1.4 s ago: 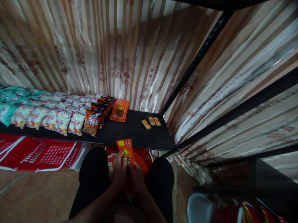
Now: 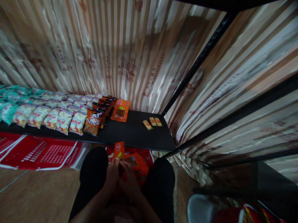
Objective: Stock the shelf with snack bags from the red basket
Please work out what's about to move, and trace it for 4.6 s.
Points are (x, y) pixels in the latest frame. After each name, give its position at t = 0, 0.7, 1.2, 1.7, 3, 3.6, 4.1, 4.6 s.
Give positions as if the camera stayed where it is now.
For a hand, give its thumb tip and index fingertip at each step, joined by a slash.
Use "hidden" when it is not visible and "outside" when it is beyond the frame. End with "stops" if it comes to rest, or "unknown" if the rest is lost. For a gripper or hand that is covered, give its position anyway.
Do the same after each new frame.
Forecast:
orange snack stick packet: (118, 164) (122, 170) (122, 171) (123, 170) (125, 155) (125, 136) (124, 122) (122, 116)
right hand: (118, 177)/(119, 162) (131, 164)/(131, 161) (130, 164)/(128, 167) (133, 163)/(131, 166) (132, 155)/(133, 154) (132, 135)/(131, 134) (129, 121)/(129, 120) (128, 115)/(128, 114)

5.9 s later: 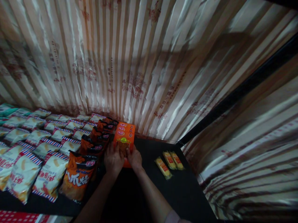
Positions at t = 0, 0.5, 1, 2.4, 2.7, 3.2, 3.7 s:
left hand: (119, 152)/(118, 145) (124, 154)/(125, 147) stops
right hand: (129, 149)/(131, 147) (129, 149)/(131, 146) (130, 150)/(134, 143) (127, 142)/(128, 136) stops

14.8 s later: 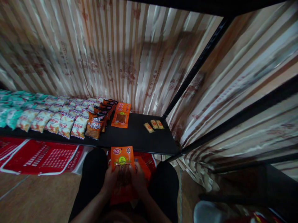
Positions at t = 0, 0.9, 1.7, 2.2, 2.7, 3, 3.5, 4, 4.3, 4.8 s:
orange snack stick packet: (123, 174) (124, 158) (123, 148) (121, 145) (120, 141) (120, 139) (120, 134) (120, 130) (121, 127) (122, 123)
left hand: (119, 166)/(119, 166) (119, 152)/(119, 149) (117, 145)/(118, 141) (114, 141)/(115, 137) (113, 137)/(113, 133) (113, 134)/(112, 130) (114, 129)/(111, 126) (115, 125)/(113, 123) (116, 123)/(115, 122) (118, 119)/(117, 120)
right hand: (131, 166)/(130, 166) (132, 154)/(130, 153) (130, 144)/(129, 144) (128, 141)/(128, 139) (127, 138)/(126, 136) (127, 136)/(127, 134) (126, 132)/(127, 128) (126, 128)/(128, 123) (126, 125)/(128, 121) (127, 121)/(128, 118)

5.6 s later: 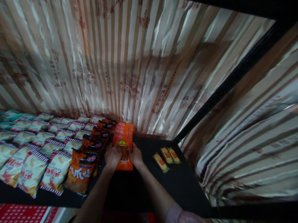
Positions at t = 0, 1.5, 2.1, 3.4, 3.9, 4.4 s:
left hand: (118, 147)/(117, 146) (125, 149)/(126, 142) stops
right hand: (129, 149)/(130, 144) (129, 149)/(131, 144) (132, 139)/(130, 135) (134, 135)/(133, 134) (135, 134)/(132, 133) (131, 135)/(130, 136)

